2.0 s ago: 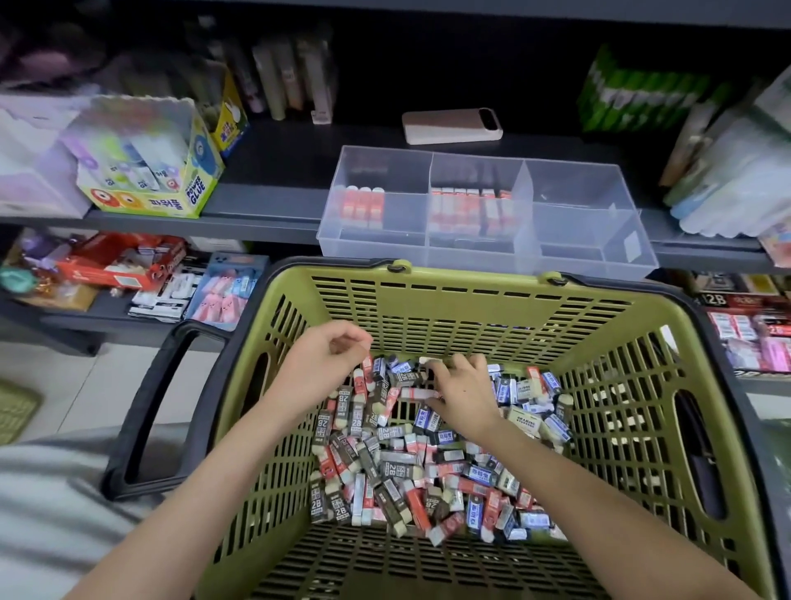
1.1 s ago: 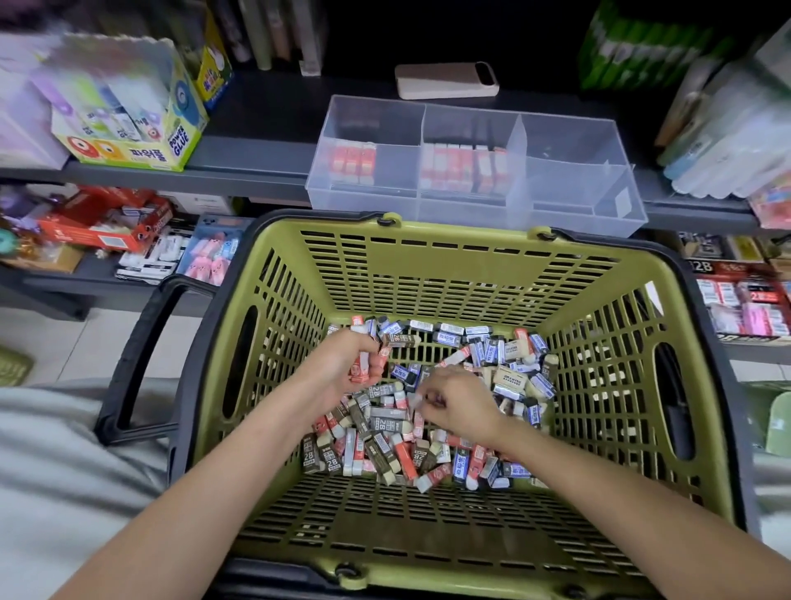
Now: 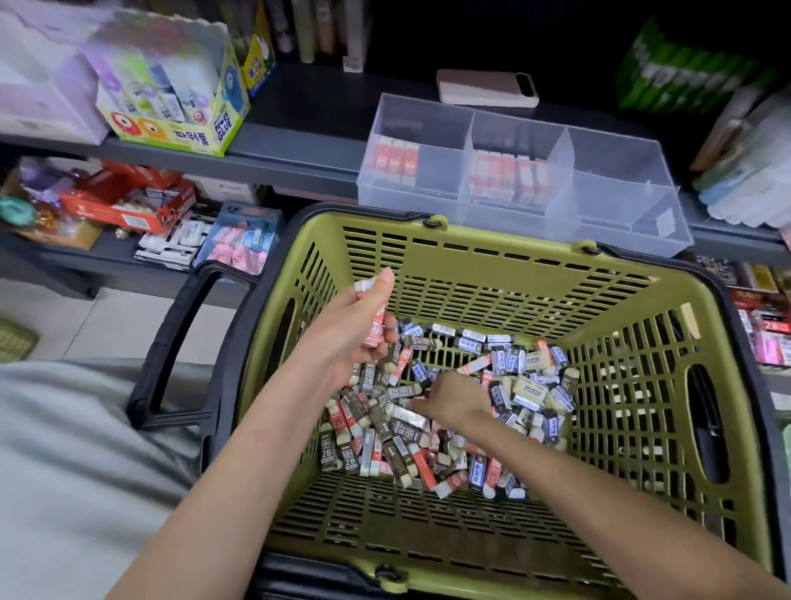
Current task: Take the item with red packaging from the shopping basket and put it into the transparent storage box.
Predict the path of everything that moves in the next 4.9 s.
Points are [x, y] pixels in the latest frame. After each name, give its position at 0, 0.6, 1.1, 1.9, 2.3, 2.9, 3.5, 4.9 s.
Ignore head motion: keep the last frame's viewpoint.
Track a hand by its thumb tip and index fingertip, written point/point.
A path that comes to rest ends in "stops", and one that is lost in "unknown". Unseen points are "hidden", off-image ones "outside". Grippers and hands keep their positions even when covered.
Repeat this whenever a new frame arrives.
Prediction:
bunch of red-wrapped erasers: [373, 317] [379, 317] [382, 320] [410, 347] [439, 313] [450, 230] [469, 112] [457, 73]
red-wrapped eraser: hidden hidden hidden [474, 356] [470, 343] [480, 272] [559, 129] [544, 118]
left hand: [393, 268]/[392, 289] [399, 267]/[396, 291] [406, 272]/[401, 298] [447, 298]/[445, 323] [482, 289]/[470, 296] [484, 218]/[481, 218] [485, 115]/[493, 99] [503, 66]/[495, 63]
right hand: [403, 398]/[436, 408] [387, 425]/[391, 403] [392, 434]/[408, 420] [445, 328]/[447, 347] [451, 261]/[440, 311] [491, 244]/[483, 231] [570, 107]/[562, 103] [552, 117]/[537, 103]

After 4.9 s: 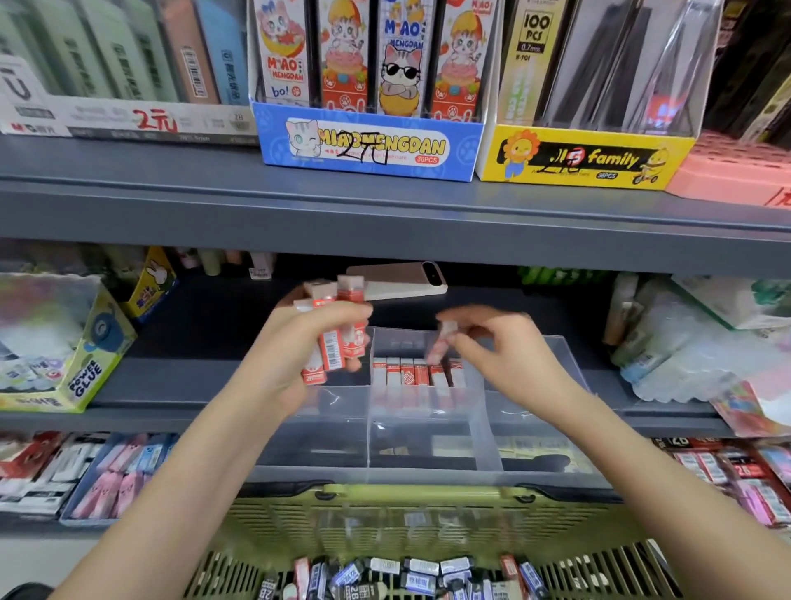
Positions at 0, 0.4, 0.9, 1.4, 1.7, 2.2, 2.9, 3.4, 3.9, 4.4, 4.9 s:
bunch of red-wrapped erasers: [331, 332] [297, 337] [320, 354] [294, 368] [290, 367] [318, 378] [295, 379] [305, 379] [316, 381] [394, 325] [444, 348]
red-wrapped eraser: [440, 344] [379, 369] stops
red-wrapped eraser: hidden hidden hidden [408, 355] [394, 365] [392, 367] stops
red-wrapped eraser: hidden hidden hidden hidden hidden [352, 392] [408, 367] stops
red-wrapped eraser: hidden hidden hidden hidden hidden hidden [330, 355] [348, 355] [360, 360] [467, 349] [465, 355]
left hand: [378, 321]/[371, 314] [331, 312]/[328, 310] [364, 338]/[355, 330] [347, 327]/[327, 330] [326, 328]/[324, 334] [374, 364]/[370, 349] [334, 338]/[338, 342] [349, 341]/[357, 339] [364, 347]/[363, 346] [427, 317]/[423, 354] [471, 359]/[457, 371]
right hand: [451, 335]/[433, 320] [397, 354]/[392, 361] [390, 346]/[380, 357] [406, 325]/[420, 321] [402, 354]/[398, 349] [359, 343]/[350, 355] [421, 355]/[407, 351] [417, 359]/[414, 354] [413, 328]/[409, 345] [479, 335]/[482, 324] [472, 342]/[461, 331]

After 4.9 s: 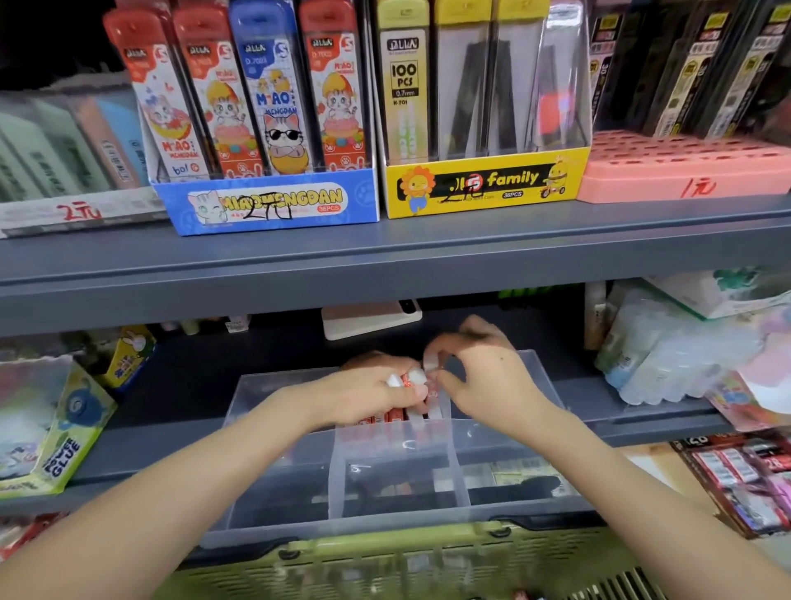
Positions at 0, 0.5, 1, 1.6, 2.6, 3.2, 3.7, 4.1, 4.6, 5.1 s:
bunch of red-wrapped erasers: [407, 380] [388, 380] [357, 374] [330, 378] [275, 419] [285, 413] [291, 429] [298, 453] [280, 458] [277, 436]
red-wrapped eraser: [433, 384] [423, 388] [415, 397] [415, 396] [412, 401] [415, 406] [410, 404] hidden hidden hidden
red-wrapped eraser: hidden hidden hidden hidden hidden hidden hidden [321, 411] [402, 399] [396, 403]
left hand: [434, 388]/[424, 401] [417, 384]/[407, 401] [390, 352]/[388, 373] [362, 338]/[364, 359] [292, 359]/[321, 390] [290, 355]/[305, 383] [298, 366]/[315, 398] [331, 374]/[350, 392] [295, 388]/[286, 411] [272, 400]/[296, 395]
right hand: [438, 368]/[426, 359] [425, 370]/[421, 356] [412, 382]/[415, 379] [410, 377]/[414, 373] [395, 383]/[407, 378] [411, 387]/[408, 390] [400, 390]/[414, 397] [321, 421]/[329, 418] [394, 394]/[419, 401] [409, 397]/[412, 403]

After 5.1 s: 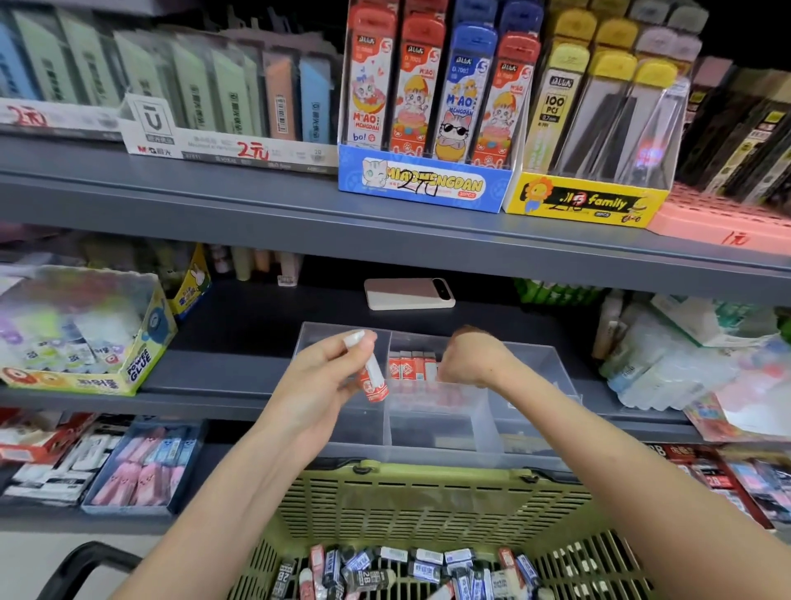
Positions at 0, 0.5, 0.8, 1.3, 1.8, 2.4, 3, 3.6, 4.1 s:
bunch of red-wrapped erasers: [370, 372] [459, 346] [449, 369] [446, 370] hidden hidden hidden hidden hidden
bunch of red-wrapped erasers: hidden hidden hidden hidden hidden outside [236, 589] [233, 594] outside
left hand: [373, 342]/[386, 343] [421, 346]/[420, 332] [443, 387]/[438, 369] [426, 384]/[419, 363] [283, 501]/[284, 424] [271, 563]/[273, 500] [224, 520]/[250, 504] [218, 518]/[251, 502] [252, 526]/[282, 514]
right hand: [451, 368]/[457, 373] [448, 353]/[456, 356] [451, 361]/[468, 358] [459, 366]/[463, 378] outside/[357, 594] outside outside outside/[312, 567] outside/[306, 566]

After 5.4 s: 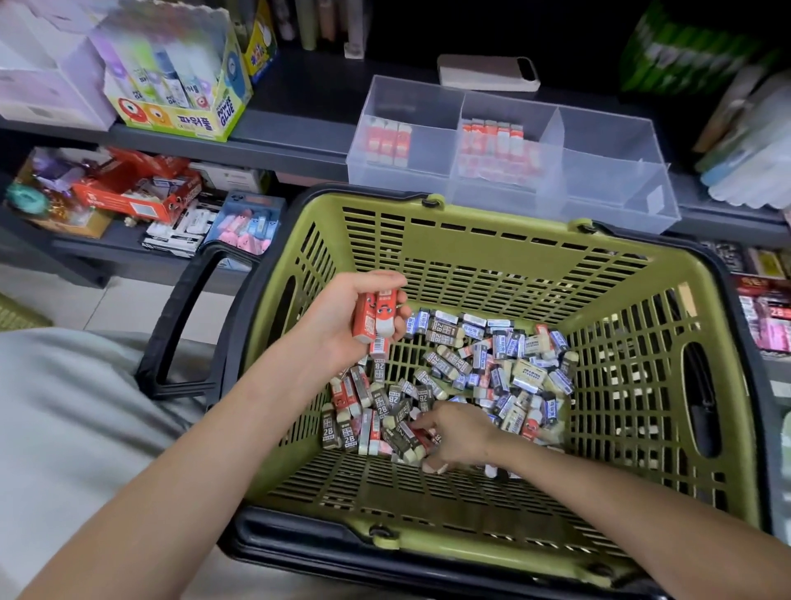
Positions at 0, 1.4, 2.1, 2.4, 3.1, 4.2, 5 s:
bunch of red-wrapped erasers: [376, 318] [404, 365] [431, 167] [446, 135] [460, 131] [349, 126] [349, 125]
red-wrapped eraser: hidden [453, 451] [580, 98] [538, 137] [532, 136] hidden hidden
left hand: [411, 294]/[408, 287] [444, 341]/[438, 333] [461, 135]/[464, 133] [476, 96]/[477, 98] [486, 81]/[483, 91] [353, 84]/[344, 62] [347, 79]/[342, 68]
right hand: [419, 465]/[411, 418] [449, 453]/[446, 439] [595, 81]/[600, 87] [542, 107]/[553, 98] [540, 104]/[531, 110] [421, 120]/[421, 111] [429, 101]/[424, 121]

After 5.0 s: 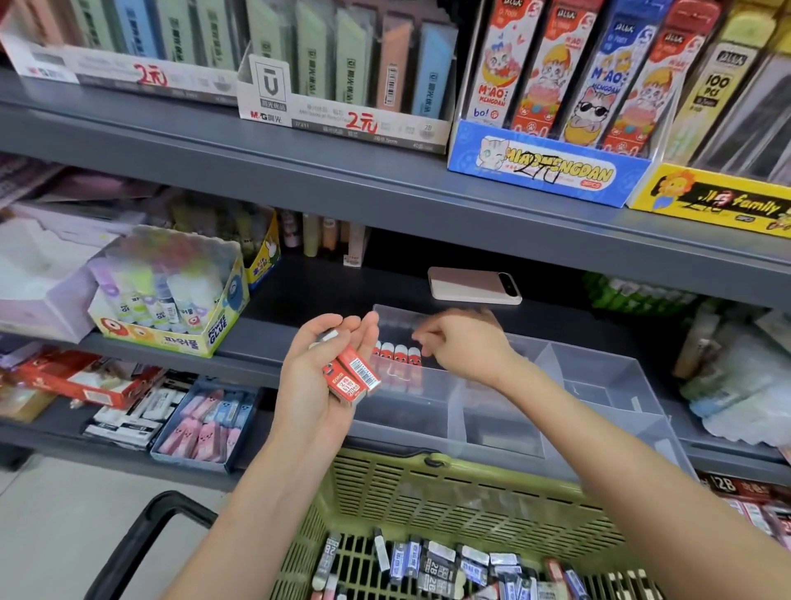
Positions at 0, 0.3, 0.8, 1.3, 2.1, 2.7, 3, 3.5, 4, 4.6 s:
bunch of red-wrapped erasers: [350, 375] [365, 392] [377, 408] [381, 412] [399, 391] [370, 381] [404, 342] [363, 334] [377, 330] [427, 326]
red-wrapped eraser: hidden [380, 377] [538, 339] [543, 357] hidden hidden hidden hidden hidden hidden
red-wrapped eraser: hidden hidden hidden hidden hidden [477, 348] [451, 344] [443, 353] [442, 362] [444, 361]
left hand: [352, 333]/[347, 318] [399, 331]/[386, 317] [398, 336]/[397, 358] [395, 327]/[402, 365] [383, 305]/[406, 336] [387, 304]/[402, 334] [451, 328]/[453, 340] [367, 308]/[389, 296] [396, 315]/[391, 305] [413, 297]/[424, 296]
right hand: [427, 330]/[421, 343] [364, 377]/[374, 373] [533, 342]/[539, 319] [528, 361]/[534, 335] [514, 340]/[511, 343] [477, 361]/[473, 358] [443, 362]/[445, 327] [429, 334]/[435, 328] [430, 334]/[452, 352] [421, 326]/[422, 300]

